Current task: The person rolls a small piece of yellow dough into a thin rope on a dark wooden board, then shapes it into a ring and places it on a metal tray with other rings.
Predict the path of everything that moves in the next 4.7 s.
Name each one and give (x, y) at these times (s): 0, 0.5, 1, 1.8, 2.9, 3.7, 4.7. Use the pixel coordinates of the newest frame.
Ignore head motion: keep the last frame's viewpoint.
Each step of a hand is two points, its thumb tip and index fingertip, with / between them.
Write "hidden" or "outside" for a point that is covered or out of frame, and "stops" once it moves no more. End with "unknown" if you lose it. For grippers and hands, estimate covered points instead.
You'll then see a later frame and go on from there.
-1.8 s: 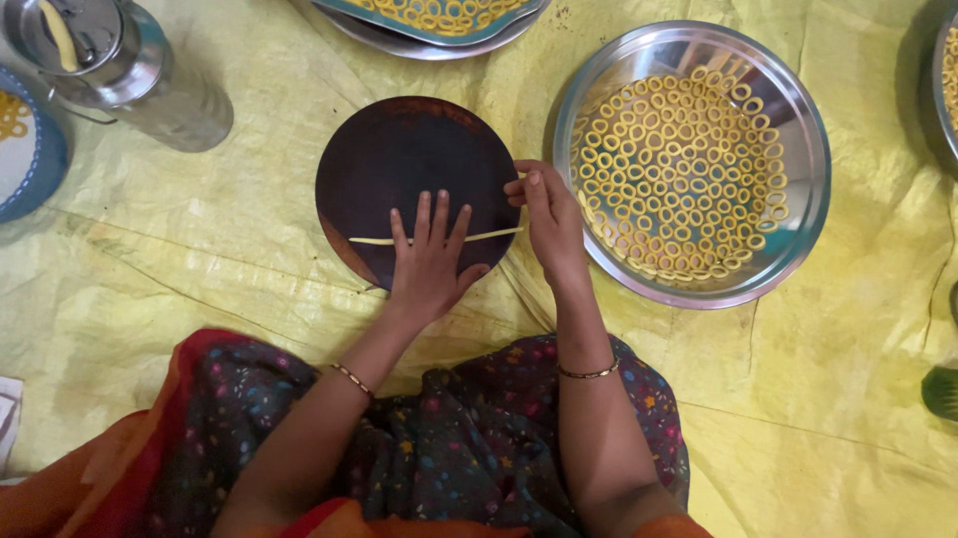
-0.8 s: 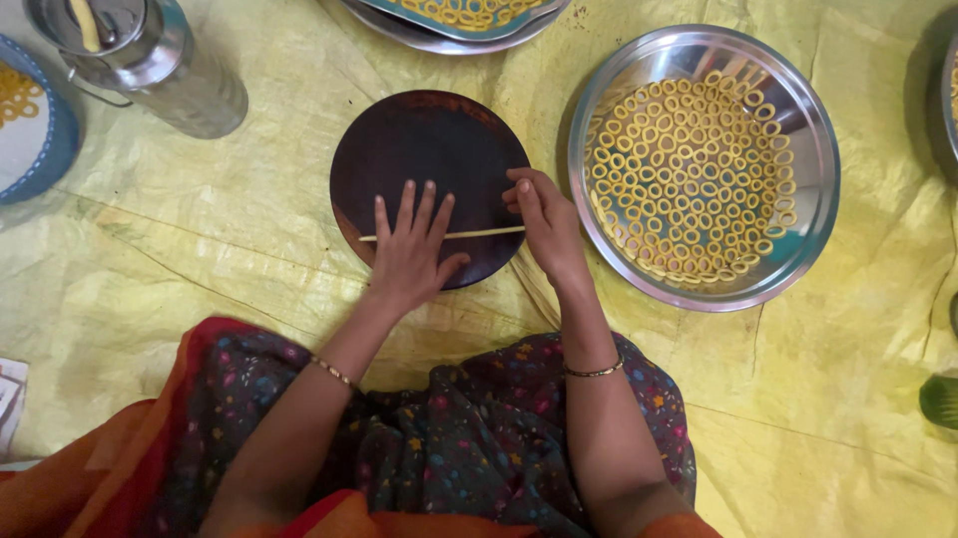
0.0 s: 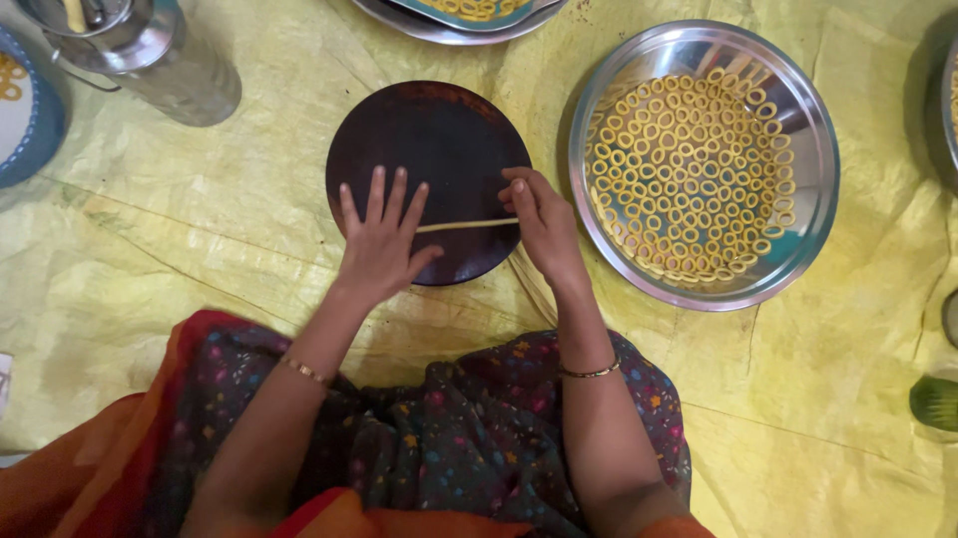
long yellow dough rope: (434, 227) (429, 173) (432, 231) (429, 170) (433, 203) (440, 212) (431, 211)
left hand: (442, 250)/(421, 184) (412, 121)/(373, 63) (433, 265)/(422, 196) (433, 158)/(414, 95) (455, 228)/(430, 166) (465, 251)/(441, 181) (494, 219)/(471, 153)

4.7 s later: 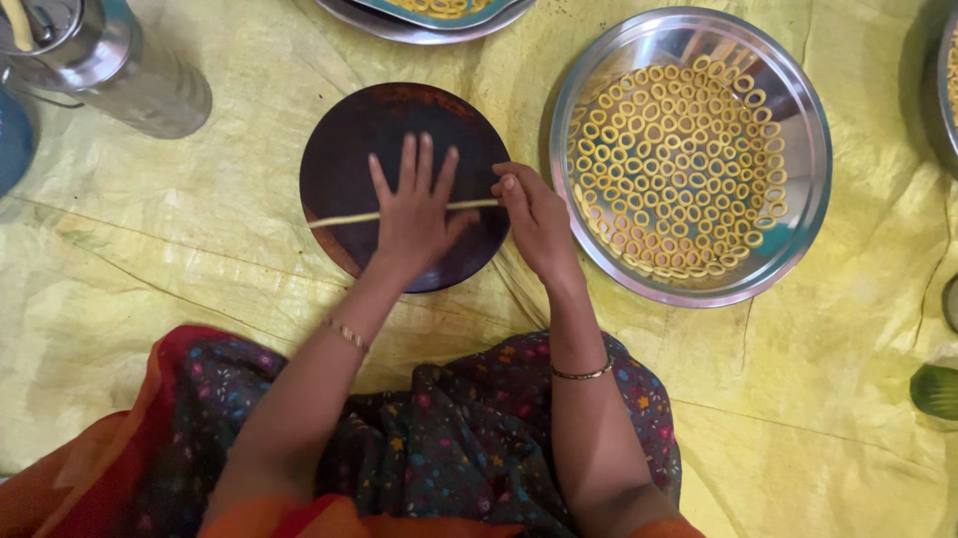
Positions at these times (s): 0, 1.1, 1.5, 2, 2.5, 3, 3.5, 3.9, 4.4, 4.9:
long yellow dough rope: (410, 212) (401, 190) (409, 218) (412, 201) (410, 184) (416, 204) (425, 202) (451, 205) (462, 202) (468, 197)
left hand: (475, 217)/(448, 151) (493, 152)/(469, 92) (510, 225)/(499, 160) (531, 210)/(515, 145) (529, 146)/(502, 88) (459, 220)/(421, 163) (400, 213)/(393, 196) (421, 217)/(415, 215) (425, 230)/(413, 224) (383, 146)/(383, 142)
right hand: (508, 176)/(500, 167) (548, 169)/(531, 158) (578, 162)/(550, 153) (579, 162)/(552, 151) (583, 161)/(554, 151) (565, 161)/(542, 154) (465, 198)/(467, 186) (427, 228)/(428, 203) (424, 229)/(424, 217) (462, 198)/(464, 188)

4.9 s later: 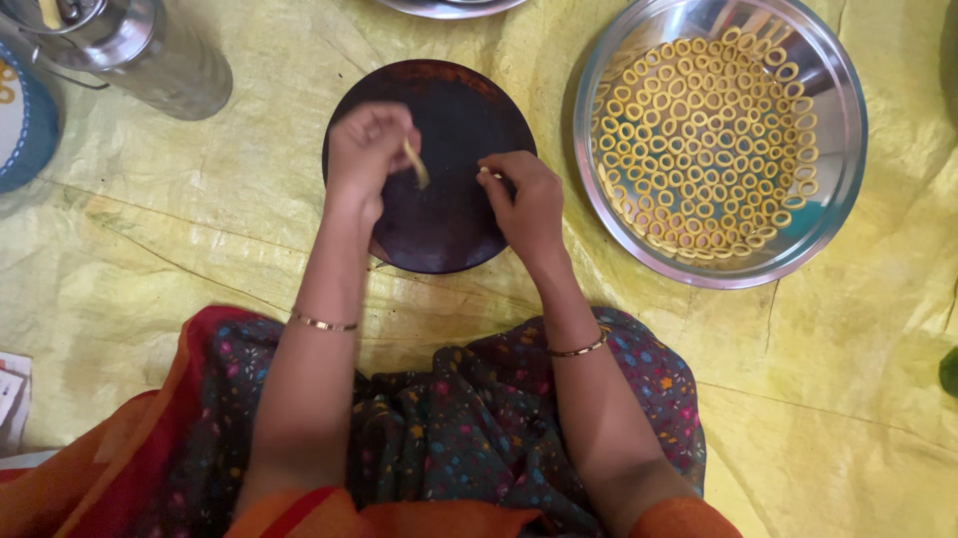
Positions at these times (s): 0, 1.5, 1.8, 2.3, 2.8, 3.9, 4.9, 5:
long yellow dough rope: (491, 173) (442, 189) (442, 192) (439, 193) (443, 191) (436, 197) (440, 177) (443, 176)
short curved yellow dough piece: (415, 160) (404, 102) stops
left hand: (403, 122)/(403, 118) (403, 166)/(388, 150) (402, 212)/(396, 185) (488, 174)/(466, 149) (499, 200)/(474, 148) (539, 177)/(525, 113) (556, 133)/(534, 64) (557, 144)/(542, 78)
right hand: (485, 174)/(487, 164) (520, 160)/(545, 134) (528, 155)/(533, 139) (552, 148)/(550, 134) (555, 146)/(551, 133) (576, 143)/(568, 133) (586, 141)/(570, 132) (589, 140)/(572, 130)

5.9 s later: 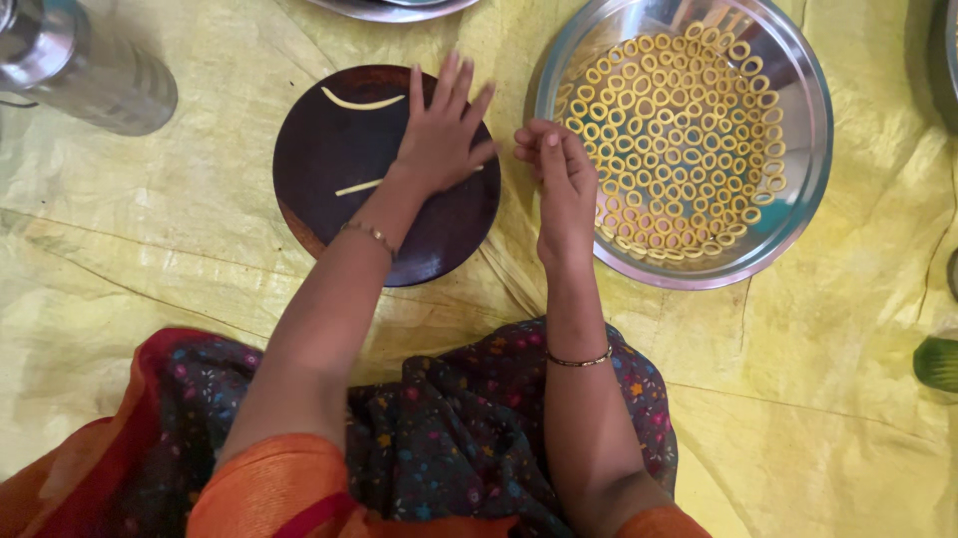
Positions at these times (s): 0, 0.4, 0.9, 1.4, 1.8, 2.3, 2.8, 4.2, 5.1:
long yellow dough rope: (407, 179) (409, 209) (405, 204) (402, 183) (404, 225) (403, 176) (391, 195) (389, 214) (388, 212)
left hand: (502, 144)/(490, 78) (508, 235)/(502, 168) (485, 208)/(480, 138) (472, 140)/(450, 70) (471, 249)/(462, 179) (429, 145)/(405, 71) (432, 182)/(406, 113) (385, 222)/(347, 159) (450, 220)/(422, 150)
right hand: (551, 134)/(530, 126) (537, 135)/(517, 127) (532, 136)/(511, 128) (530, 135)/(510, 126) (517, 135)/(498, 128) (527, 132)/(507, 126) (523, 131)/(503, 126) (512, 133)/(490, 130) (522, 131)/(491, 129)

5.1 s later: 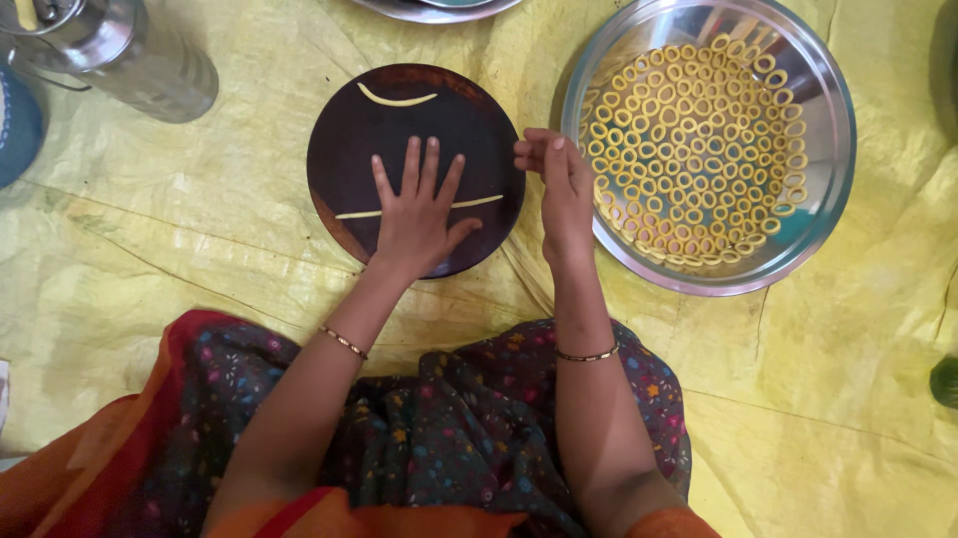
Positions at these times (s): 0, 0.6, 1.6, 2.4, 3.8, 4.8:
long yellow dough rope: (419, 209) (422, 190) (427, 207) (434, 209) (430, 192) (435, 217)
left hand: (479, 220)/(456, 151) (490, 195)/(474, 126) (533, 234)/(527, 167) (557, 242)/(552, 181) (516, 197)/(509, 128) (503, 254)/(496, 184)
right hand: (559, 136)/(526, 133) (565, 137)/(534, 133) (574, 137)/(540, 129) (602, 138)/(564, 130) (579, 134)/(547, 128) (557, 133)/(527, 127)

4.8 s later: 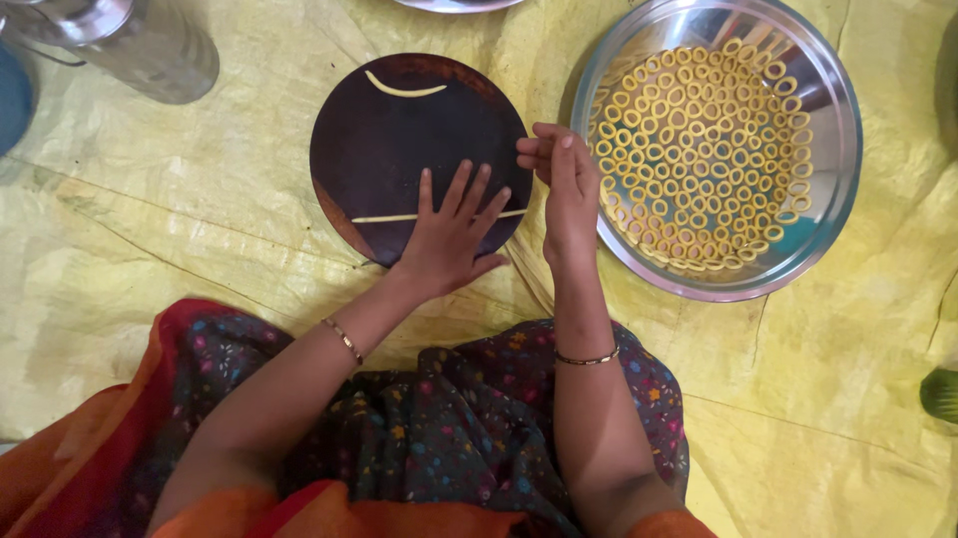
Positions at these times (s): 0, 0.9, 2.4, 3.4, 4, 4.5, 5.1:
long yellow dough rope: (439, 217) (433, 212) (423, 206) (426, 203) (423, 187) (431, 176) (429, 200)
left hand: (506, 257)/(502, 186) (483, 234)/(474, 164) (440, 233)/(417, 158) (514, 226)/(505, 157) (543, 198)/(536, 128) (548, 159)/(545, 93) (550, 221)/(546, 159)
right hand: (567, 137)/(536, 130) (563, 133)/(531, 128) (553, 138)/(522, 133) (594, 137)/(559, 129) (599, 139)/(564, 128) (592, 141)/(556, 132) (578, 140)/(543, 131)

